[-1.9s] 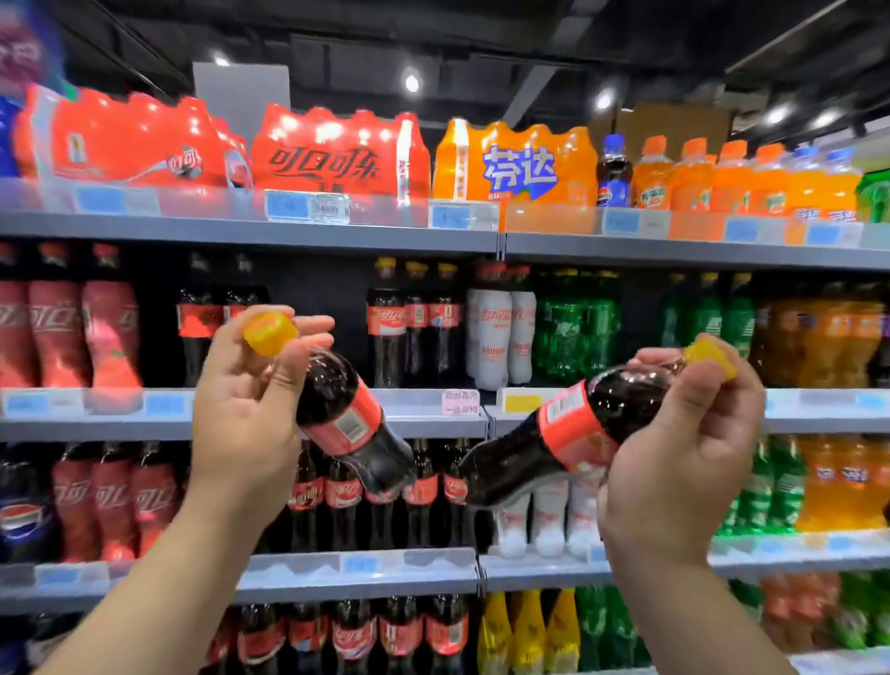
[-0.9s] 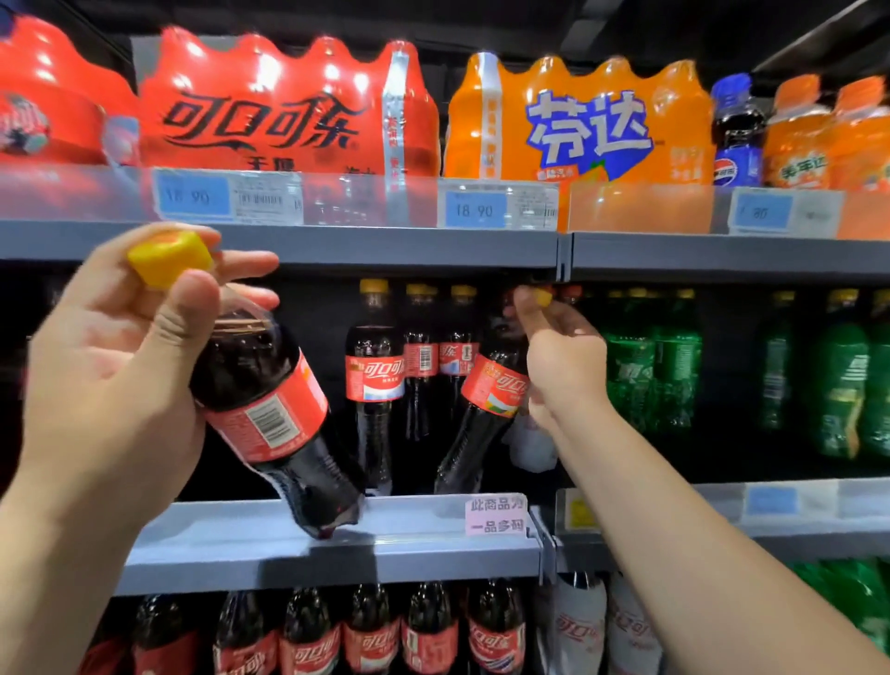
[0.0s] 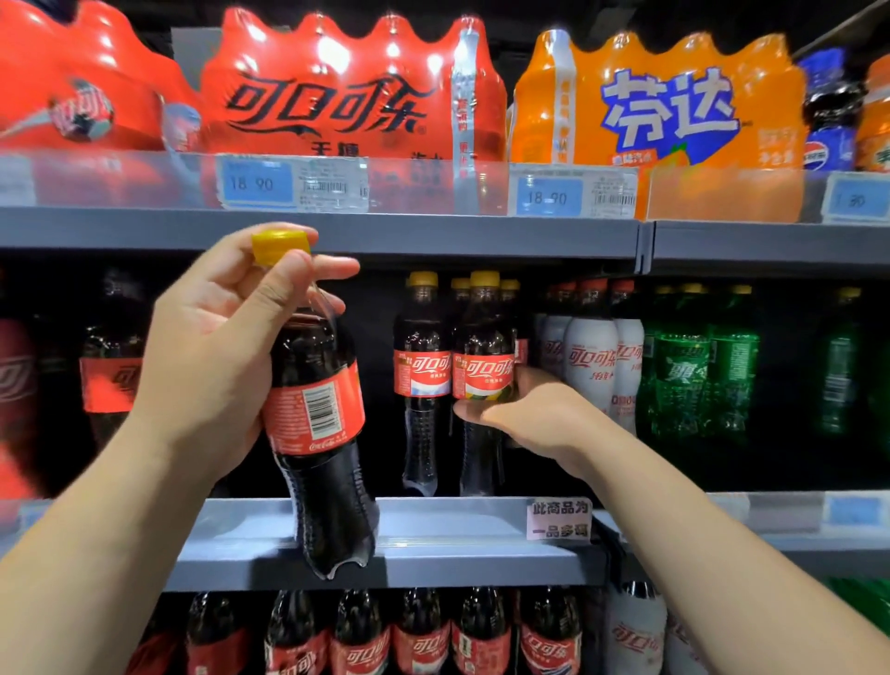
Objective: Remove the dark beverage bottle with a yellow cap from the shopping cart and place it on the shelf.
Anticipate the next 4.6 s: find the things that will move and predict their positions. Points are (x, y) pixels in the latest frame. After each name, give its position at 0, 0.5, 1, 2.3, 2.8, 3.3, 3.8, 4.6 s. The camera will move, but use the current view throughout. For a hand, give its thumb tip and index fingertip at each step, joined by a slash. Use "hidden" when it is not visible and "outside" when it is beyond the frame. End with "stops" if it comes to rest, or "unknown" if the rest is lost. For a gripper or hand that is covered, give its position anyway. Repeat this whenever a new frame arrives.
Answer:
dark cola bottle with yellow cap: (314, 409) (307, 431) (291, 430) (531, 388) (512, 377) (526, 374) stops
left hand: (303, 255)/(316, 243) (301, 284)/(312, 268) (274, 282)/(292, 266) (404, 392)/(406, 378) (427, 410)/(388, 360) (431, 408)/(409, 363) (423, 408)/(411, 374) (408, 399)/(418, 380)
right hand: (449, 405)/(464, 375) (474, 389)/(506, 384) (405, 423)/(438, 442) (520, 416)/(540, 374) (484, 393)/(521, 365) (494, 425)/(543, 400) (511, 419)/(545, 403) (522, 412)/(519, 377)

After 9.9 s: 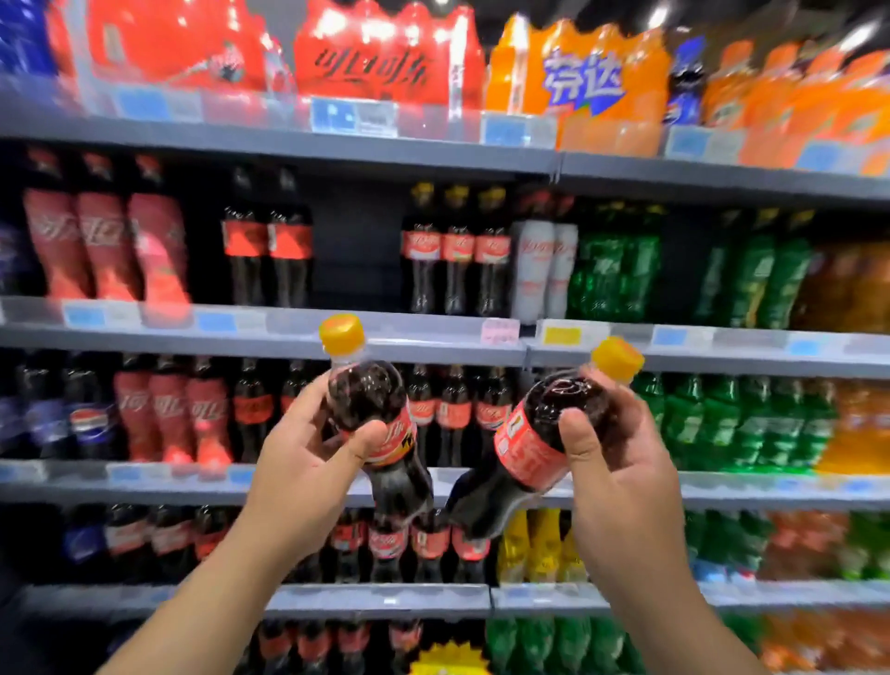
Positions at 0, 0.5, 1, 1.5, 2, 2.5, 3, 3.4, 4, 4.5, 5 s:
dark cola bottle with yellow cap: (381, 434) (427, 235) (427, 242) (427, 245) (422, 250) (424, 248) (420, 247) stops
dark cola bottle with yellow cap: (535, 445) (550, 252) (499, 247) (476, 251) (467, 250) (464, 251) (462, 252) (460, 251) stops
left hand: (384, 418)/(370, 375) (430, 226)/(415, 200) (429, 250)/(434, 212) (431, 236)/(434, 225) (410, 237)/(414, 219) (437, 283)/(414, 225) (428, 288)/(410, 238) (425, 289)/(400, 227) (425, 289)/(401, 237) (426, 288)/(398, 235) (394, 306)/(384, 266)
right hand: (577, 422)/(575, 380) (583, 217)/(590, 208) (515, 217)/(524, 205) (476, 214)/(483, 208) (463, 264)/(476, 202) (453, 279)/(470, 253) (460, 294)/(477, 268) (462, 293)/(477, 282) (456, 282)/(455, 262) (458, 279)/(457, 262) (465, 304)/(459, 281)

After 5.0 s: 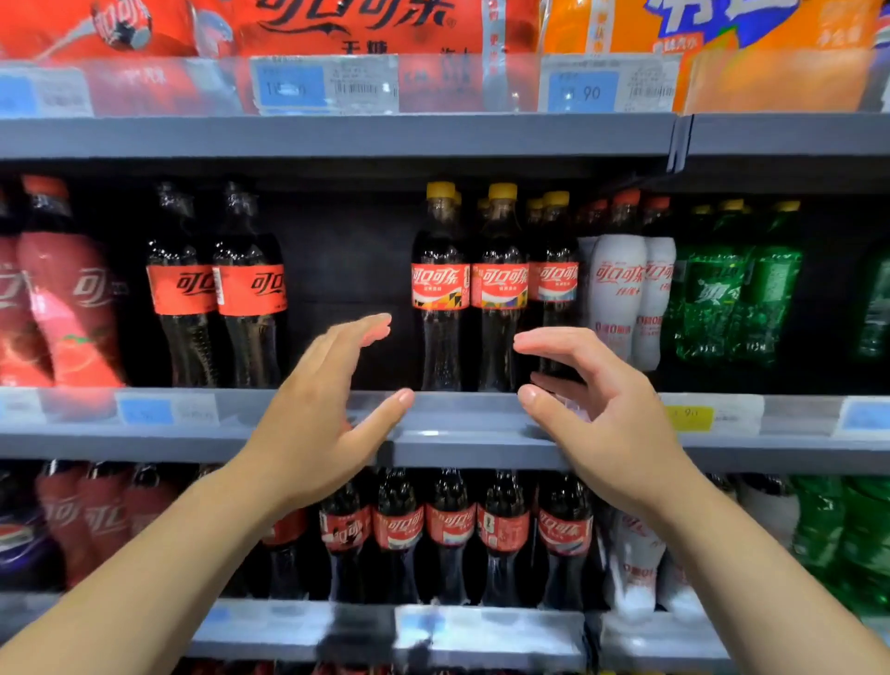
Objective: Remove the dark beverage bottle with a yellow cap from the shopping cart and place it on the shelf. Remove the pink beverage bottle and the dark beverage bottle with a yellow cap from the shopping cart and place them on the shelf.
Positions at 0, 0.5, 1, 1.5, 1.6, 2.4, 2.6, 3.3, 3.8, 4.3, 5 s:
left hand: (404, 393)/(389, 322) outside unknown
right hand: (528, 390)/(515, 349) outside unknown

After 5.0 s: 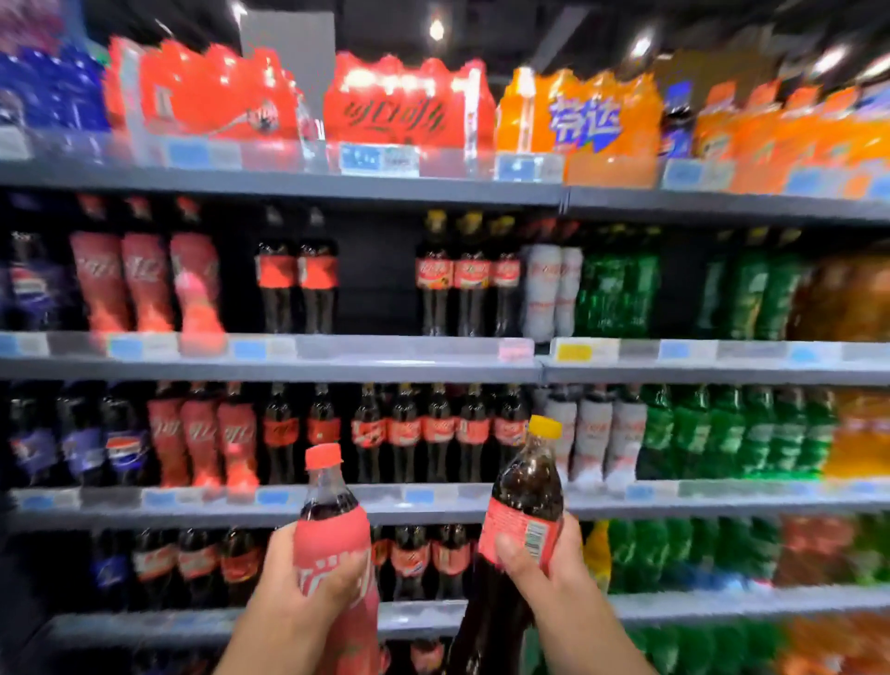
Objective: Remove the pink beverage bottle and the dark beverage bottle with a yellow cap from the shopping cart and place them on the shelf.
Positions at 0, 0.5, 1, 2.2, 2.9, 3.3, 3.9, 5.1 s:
dark cola bottle with yellow cap: (517, 540) (542, 323) (527, 267) (490, 287) stops
pink cola bottle with red cap: (335, 571) (370, 407) (400, 359) (449, 323) (447, 336) (419, 346) (261, 342) (226, 286)
left hand: (356, 570)/(336, 522) (380, 400)/(354, 373) (407, 353)/(385, 326) (463, 312)/(430, 302) (457, 327)/(428, 318) (430, 339)/(398, 324) (192, 296)/(174, 295) (196, 314)/(180, 308)
right hand: (491, 526)/(520, 492) (520, 327)/(537, 301) (509, 278)/(534, 248) (487, 307)/(517, 301) (526, 301)/(534, 279) (414, 400)/(404, 343) (246, 405)/(253, 342) (212, 339)/(223, 289)

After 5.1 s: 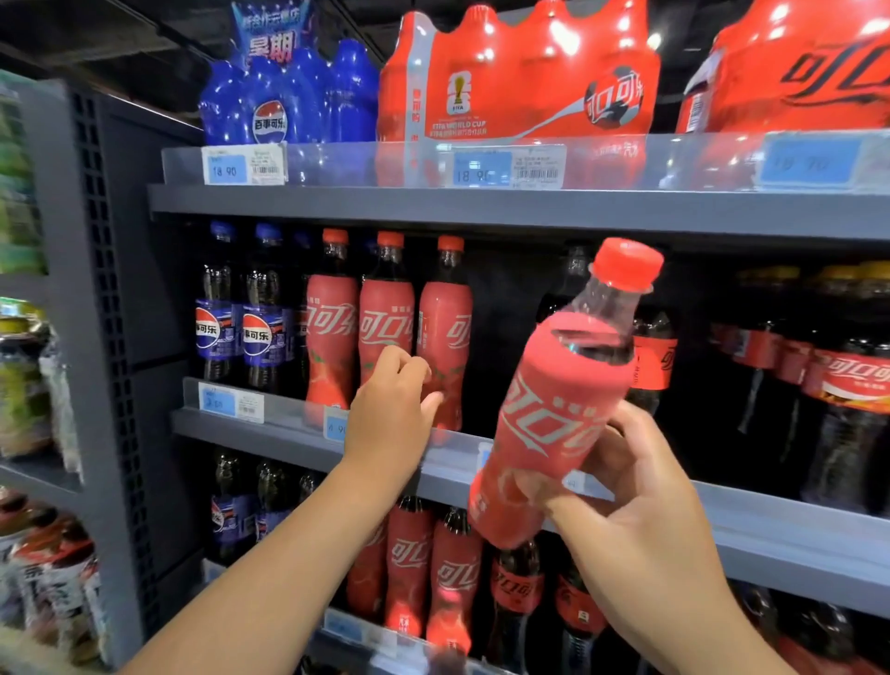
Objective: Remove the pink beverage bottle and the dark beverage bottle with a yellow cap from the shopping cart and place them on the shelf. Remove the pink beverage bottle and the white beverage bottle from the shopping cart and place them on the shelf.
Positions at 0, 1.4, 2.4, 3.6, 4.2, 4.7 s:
pink cola bottle with red cap: (556, 404) (448, 348) (438, 342) hidden hidden hidden
pink cola bottle with red cap: (445, 331) (434, 286) hidden hidden hidden hidden
left hand: (435, 396)/(418, 386) (381, 409)/(376, 370) (386, 411)/(384, 369) unknown
right hand: (508, 489)/(545, 404) (427, 374)/(464, 354) (425, 400)/(464, 348) unknown

